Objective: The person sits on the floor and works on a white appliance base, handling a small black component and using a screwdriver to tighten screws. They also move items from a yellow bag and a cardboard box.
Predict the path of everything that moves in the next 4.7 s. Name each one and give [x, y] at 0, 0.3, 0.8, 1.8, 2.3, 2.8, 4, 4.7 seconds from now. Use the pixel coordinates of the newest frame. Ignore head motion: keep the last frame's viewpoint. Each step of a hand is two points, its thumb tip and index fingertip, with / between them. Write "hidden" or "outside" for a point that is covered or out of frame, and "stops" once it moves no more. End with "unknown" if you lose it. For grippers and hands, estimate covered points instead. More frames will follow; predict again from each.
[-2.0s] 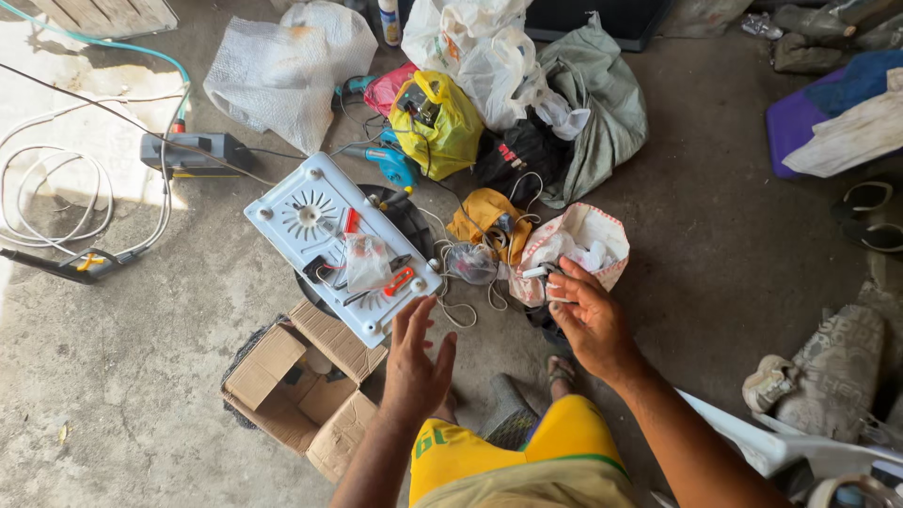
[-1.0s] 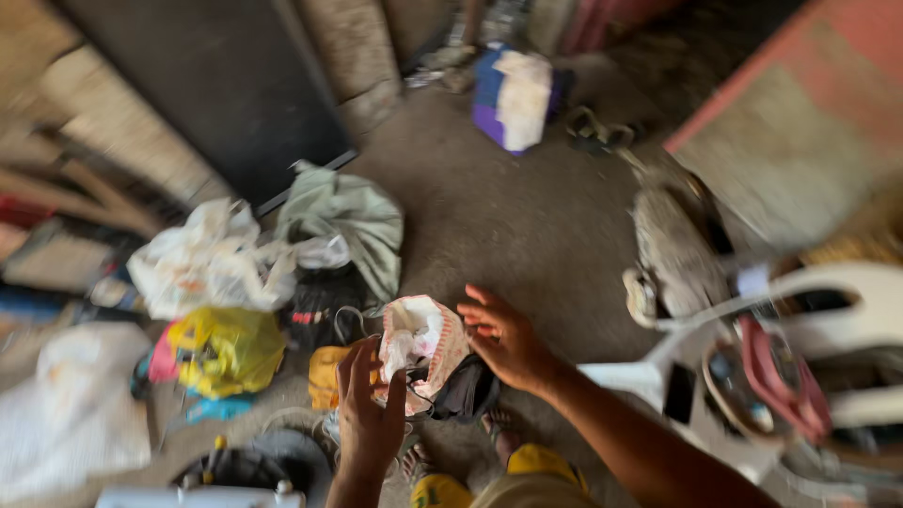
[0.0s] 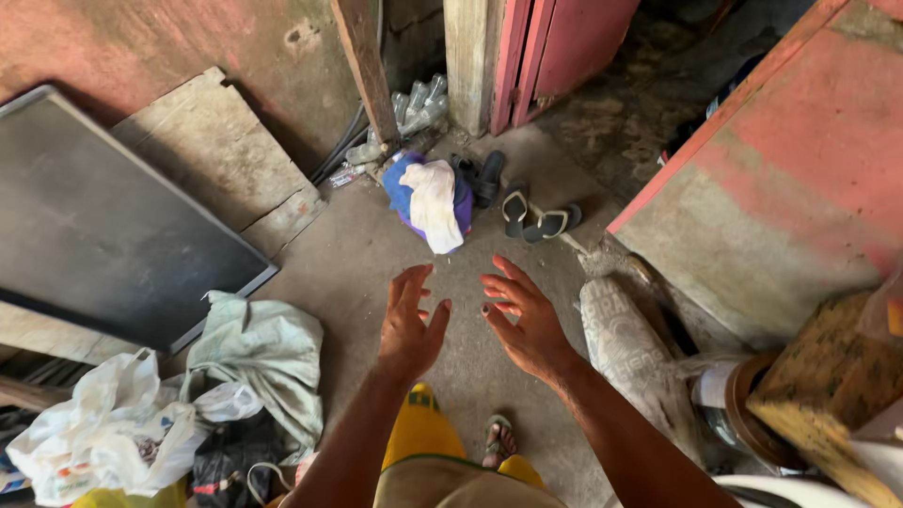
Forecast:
pale pink cloth rag: [435, 203] [435, 203] [435, 203] [446, 205] [470, 197] [536, 202] [728, 222] [855, 299]
left hand: [446, 306]/[431, 267] [453, 211]/[435, 177] [450, 208]/[435, 195] [437, 207]/[441, 206] [468, 232]/[481, 232] [491, 164]/[505, 174] [751, 162]/[766, 201] outside
right hand: [488, 310]/[485, 279] [501, 225]/[498, 198] [476, 185]/[477, 167] [476, 199]/[477, 188] [483, 147]/[458, 166] [567, 148]/[535, 154] [852, 137]/[797, 181] [890, 310]/[848, 291]

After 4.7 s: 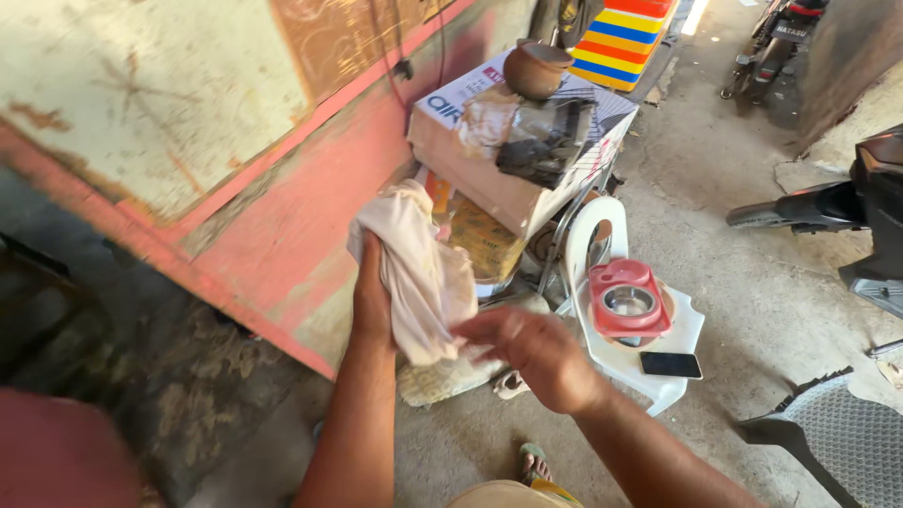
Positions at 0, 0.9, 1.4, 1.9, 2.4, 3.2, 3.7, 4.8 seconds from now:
pale pink cloth rag: [419, 275] [555, 296] [562, 279] [611, 255] [681, 251] [700, 297] [743, 297] [757, 273]
left hand: [371, 241]/[407, 228] [534, 258]/[539, 261] [509, 249]/[500, 258] [595, 289]/[589, 279] [731, 330]/[720, 251] [656, 206]/[667, 222] [755, 247]/[753, 260] [783, 246]/[782, 261]
right hand: [510, 316]/[470, 327] [567, 298]/[570, 284] [588, 289]/[588, 280] [627, 237]/[623, 234] [757, 215]/[724, 209] [760, 282]/[728, 280] [823, 266]/[775, 288] [760, 293]/[737, 288]

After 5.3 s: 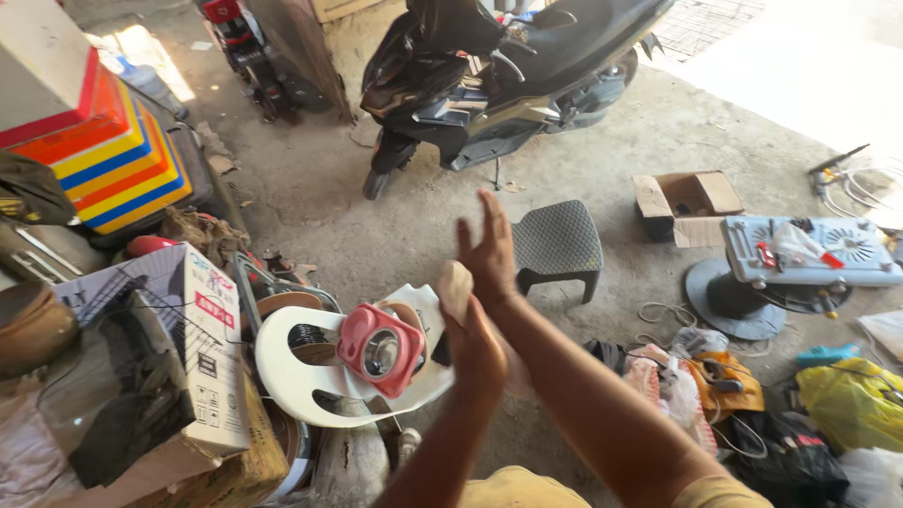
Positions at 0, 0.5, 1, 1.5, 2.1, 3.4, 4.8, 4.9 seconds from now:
pale pink cloth rag: [456, 294] [423, 280] [462, 318] [424, 310] [468, 367] [428, 327] outside [107, 498]
left hand: [467, 299]/[445, 278] [399, 266]/[425, 252] [428, 277]/[458, 275] [470, 298]/[453, 268] [380, 258]/[437, 236] [410, 323]/[401, 302] [58, 504]/outside [130, 484]/[78, 490]
right hand: [461, 219]/[484, 188] [433, 302]/[433, 238] [508, 296]/[487, 251] [427, 328]/[425, 291] [479, 285]/[450, 286] [433, 306]/[419, 301] [228, 497]/[203, 467] [229, 493]/[209, 459]

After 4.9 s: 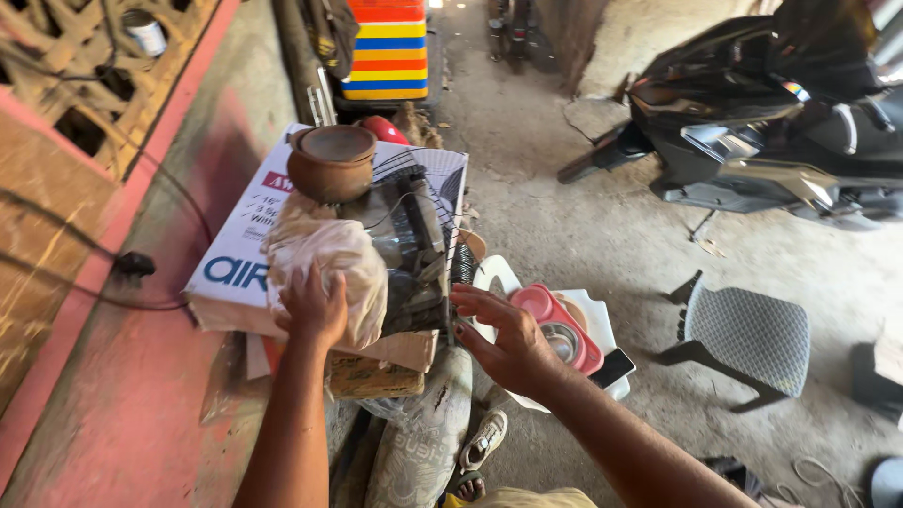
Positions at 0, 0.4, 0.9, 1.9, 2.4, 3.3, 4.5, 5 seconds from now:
pale pink cloth rag: [332, 275] [314, 260] hidden hidden hidden hidden hidden hidden
left hand: [343, 275]/[307, 257] [423, 298]/[403, 264] [585, 365]/[589, 359] outside outside outside outside outside
right hand: [460, 333]/[453, 296] [510, 320]/[513, 283] [693, 410]/[695, 384] outside outside outside outside outside

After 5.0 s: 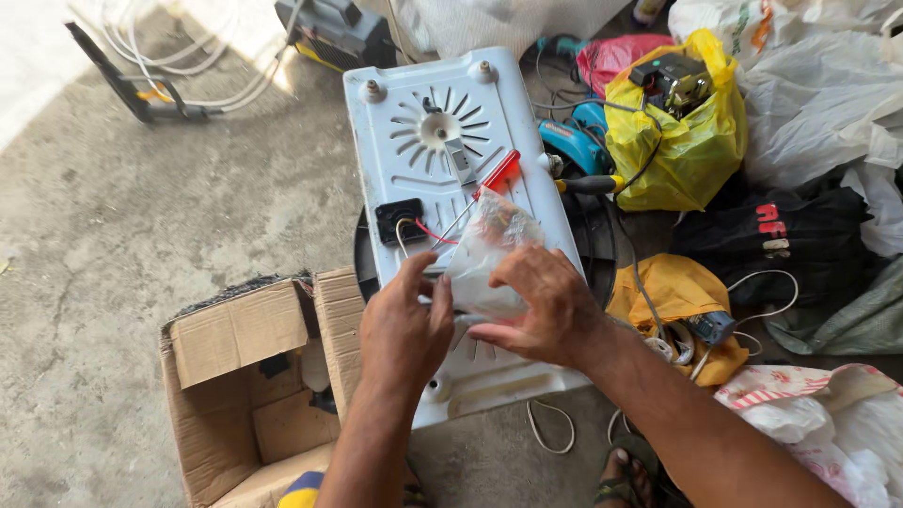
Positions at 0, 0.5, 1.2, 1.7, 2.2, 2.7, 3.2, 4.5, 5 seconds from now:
small clear zip bag: [488, 254] [573, 341] [568, 462] [562, 472] [573, 437] [578, 446] [574, 442] [774, 375] [794, 363]
left hand: [448, 273]/[431, 249] [528, 366]/[515, 343] outside/[536, 483] [548, 493]/[537, 471] [525, 468]/[510, 448] [539, 473]/[524, 455] [533, 465]/[526, 451] [589, 454]/[587, 418] [590, 442]/[586, 415]
right hand: [480, 329]/[498, 283] [621, 346]/[621, 304] [621, 464]/[604, 446] [582, 472]/[585, 463] [626, 433]/[619, 425] [620, 441]/[610, 431] [627, 434]/[609, 421] [811, 379]/[818, 362] [802, 359]/[815, 348]

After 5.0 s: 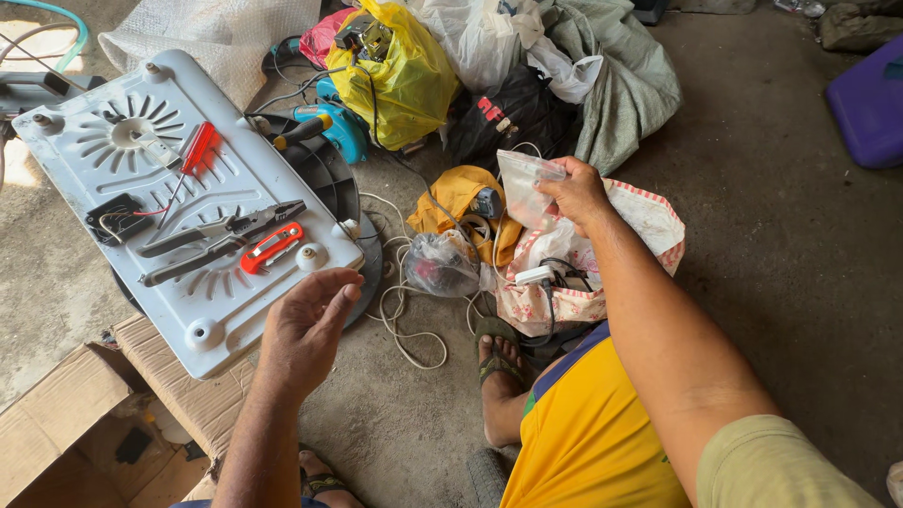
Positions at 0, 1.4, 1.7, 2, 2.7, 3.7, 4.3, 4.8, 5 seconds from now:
small clear zip bag: [528, 188] [473, 217] stops
orange utility knife: [272, 247] [272, 247] [272, 247] [272, 247] [274, 245] [222, 218] [449, 126] [499, 203] [476, 225]
bunch of two black-handled pliers: [223, 240] [223, 240] [223, 240] [223, 240] [223, 240] [209, 237] [439, 128] [484, 200] [457, 230]
left hand: [355, 291]/[357, 280] [353, 312]/[352, 298] [330, 306]/[333, 295] [231, 279]/[240, 278] [189, 317]/[197, 313] [199, 318]/[203, 311] [321, 291]/[327, 285] [465, 272]/[457, 254] [462, 277]/[454, 274]
right hand: [537, 184]/[542, 174] [522, 211]/[520, 194] [481, 185]/[477, 175] [393, 175]/[390, 175] [312, 255]/[296, 228] [267, 256]/[244, 198] [461, 143]/[448, 137] [487, 237]/[489, 215] [467, 257]/[472, 226]

